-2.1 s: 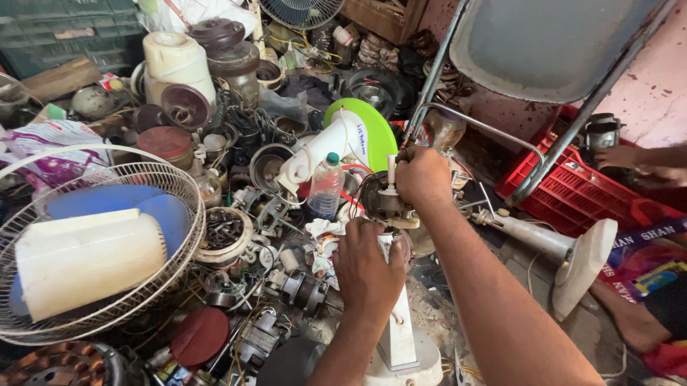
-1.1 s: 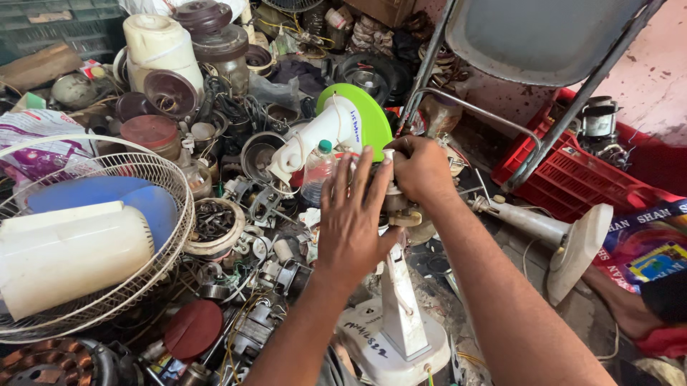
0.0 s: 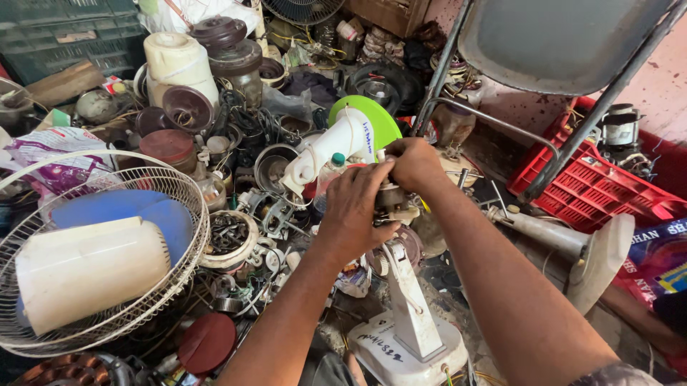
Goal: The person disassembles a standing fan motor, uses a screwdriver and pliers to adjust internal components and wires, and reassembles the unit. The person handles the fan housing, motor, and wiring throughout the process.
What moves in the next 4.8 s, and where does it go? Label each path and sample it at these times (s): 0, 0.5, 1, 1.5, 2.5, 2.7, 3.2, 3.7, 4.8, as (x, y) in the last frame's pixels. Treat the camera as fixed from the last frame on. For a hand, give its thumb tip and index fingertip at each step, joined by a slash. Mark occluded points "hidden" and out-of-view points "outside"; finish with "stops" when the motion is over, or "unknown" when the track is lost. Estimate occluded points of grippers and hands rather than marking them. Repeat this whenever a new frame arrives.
left hand: (396, 230)/(390, 160) (394, 225)/(382, 152) (390, 221)/(378, 151) (397, 219)/(386, 148) (401, 222)/(373, 158) (395, 222)/(374, 159) (391, 221)/(370, 160) (390, 219)/(371, 159) (392, 222)/(380, 157)
right hand: (387, 159)/(389, 151) (384, 156)/(385, 149) (379, 156)/(381, 152) (381, 154)/(381, 152) (384, 154)/(388, 152) (387, 155)/(388, 153) (393, 154)/(403, 154) (391, 153)/(396, 154) (436, 204)/(437, 205)

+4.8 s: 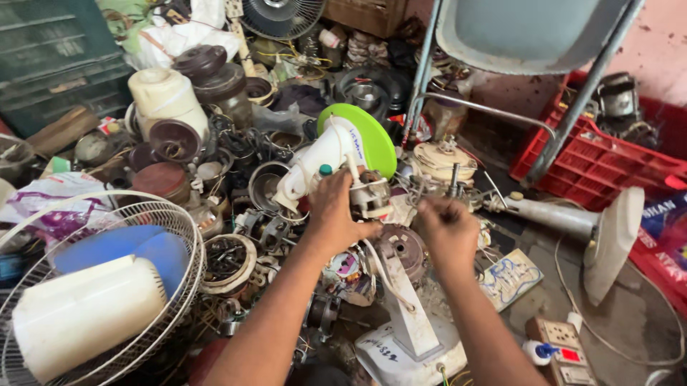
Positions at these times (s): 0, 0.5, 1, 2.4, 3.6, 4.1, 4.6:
white table fan with exposed motor: (383, 247) (378, 244) (374, 243) (375, 216) (368, 226) stops
right hand: (421, 206)/(423, 206) (378, 232)/(382, 229) (375, 229)/(382, 227) (378, 223)/(385, 227) (381, 261)/(387, 243) (384, 257)/(387, 243) (384, 251)/(388, 247)

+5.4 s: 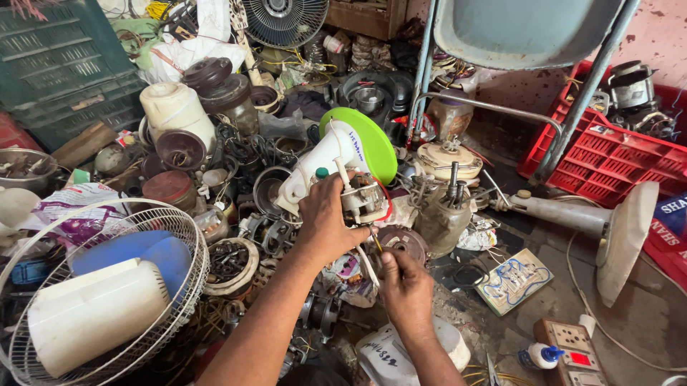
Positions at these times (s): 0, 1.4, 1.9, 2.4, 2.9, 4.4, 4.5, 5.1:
white table fan with exposed motor: (369, 225) (371, 221) (369, 224) (368, 226) (369, 227) (383, 258) (383, 260) (379, 255)
green-handled pliers: (493, 374) (493, 374) (493, 374) (493, 374) (493, 374) (553, 356) (540, 329) (442, 240)
right hand: (382, 257)/(382, 258) (379, 259)/(388, 259) (387, 258)/(385, 263) (384, 260)/(384, 253) (381, 263)/(383, 254) outside/(544, 381) (546, 379)/(541, 353) (490, 261)/(465, 243)

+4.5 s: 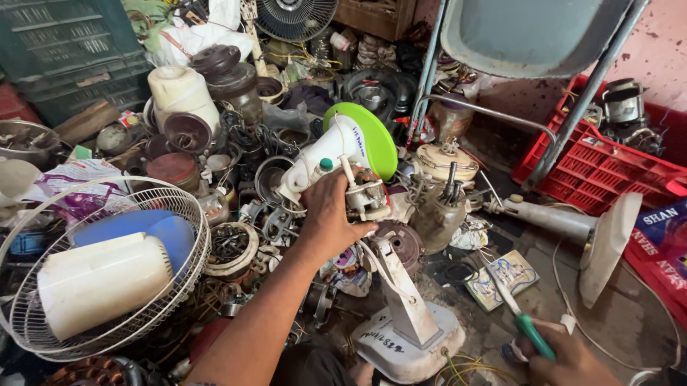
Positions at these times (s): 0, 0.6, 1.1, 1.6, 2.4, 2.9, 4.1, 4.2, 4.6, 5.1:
green-handled pliers: (522, 320) (442, 228) (444, 229) (435, 241) (438, 238) (441, 239) (445, 240) (445, 241) (448, 242) (480, 274)
left hand: (374, 229)/(353, 166) (367, 226)/(348, 164) (369, 225)/(351, 166) (372, 228)/(350, 168) (378, 230)/(357, 169) (378, 230)/(356, 168) (381, 234)/(366, 172) (381, 235)/(367, 171) (383, 233)/(368, 172) (378, 227)/(361, 161)
right hand: (524, 366)/(521, 342) (483, 251)/(461, 234) (478, 253)/(462, 235) (451, 255)/(452, 264) (455, 248)/(461, 261) (472, 287)/(466, 251) (473, 257)/(474, 258) (469, 271)/(476, 263) (468, 281)/(461, 254) (508, 302)/(488, 284)

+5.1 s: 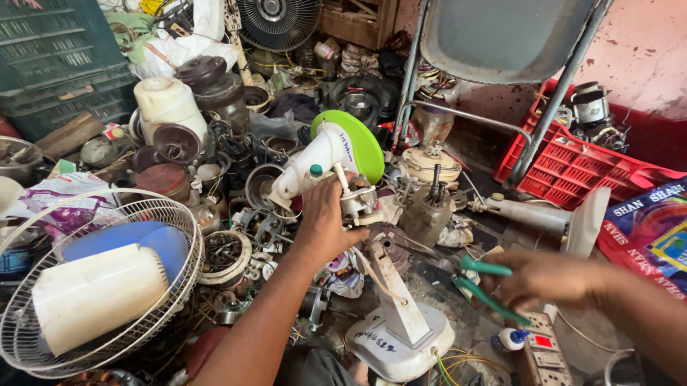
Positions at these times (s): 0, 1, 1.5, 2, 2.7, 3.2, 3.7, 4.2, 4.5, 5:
white table fan with exposed motor: (377, 252) (427, 287) (474, 313) (485, 333) (479, 304) (491, 309) (479, 303) (467, 289) (465, 304) (454, 297)
green-handled pliers: (464, 273) (468, 370) (493, 364) (504, 382) (477, 349) (462, 374) outside stops
left hand: (367, 233)/(348, 171) (431, 265)/(428, 209) (487, 300)/(501, 265) (499, 294)/(514, 268) (498, 277)/(516, 261) (513, 305)/(519, 263) (441, 295)/(443, 280) (486, 304)/(479, 294) (481, 312)/(472, 300) outside
right hand: (491, 298)/(473, 282) (441, 378)/(448, 384) (473, 375)/(474, 370) outside (456, 365)/(461, 359) outside/(471, 381) (525, 342)/(528, 332) (498, 315)/(504, 311) (512, 333)/(520, 331) outside

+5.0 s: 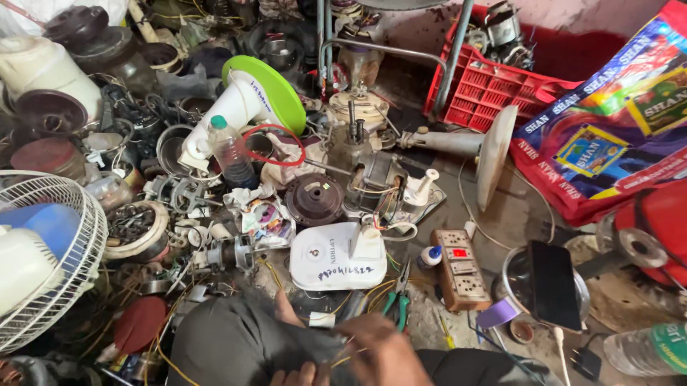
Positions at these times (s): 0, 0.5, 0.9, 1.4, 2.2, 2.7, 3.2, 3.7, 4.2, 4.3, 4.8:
thin yellow wire: (346, 359) (376, 353) (311, 368) (221, 326) outside (282, 378) (278, 321) (249, 339) (246, 297) (199, 322) outside
left hand: (325, 358)/(323, 352) (296, 340)/(296, 333) (237, 292)/(253, 290) (250, 336)/(246, 374) (144, 316)/(158, 321) outside (243, 327)/(286, 345) (232, 272)/(250, 266) (228, 197)/(241, 193) (213, 187)/(228, 186) (180, 267)/(191, 261)
right hand: (356, 348)/(346, 329) (340, 378)/(329, 365) (337, 373)/(332, 364) outside/(349, 379) outside outside/(314, 352) (281, 348)/(280, 300) (368, 336)/(369, 321) (380, 346)/(378, 325) (381, 335)/(384, 325) (350, 350)/(312, 355)

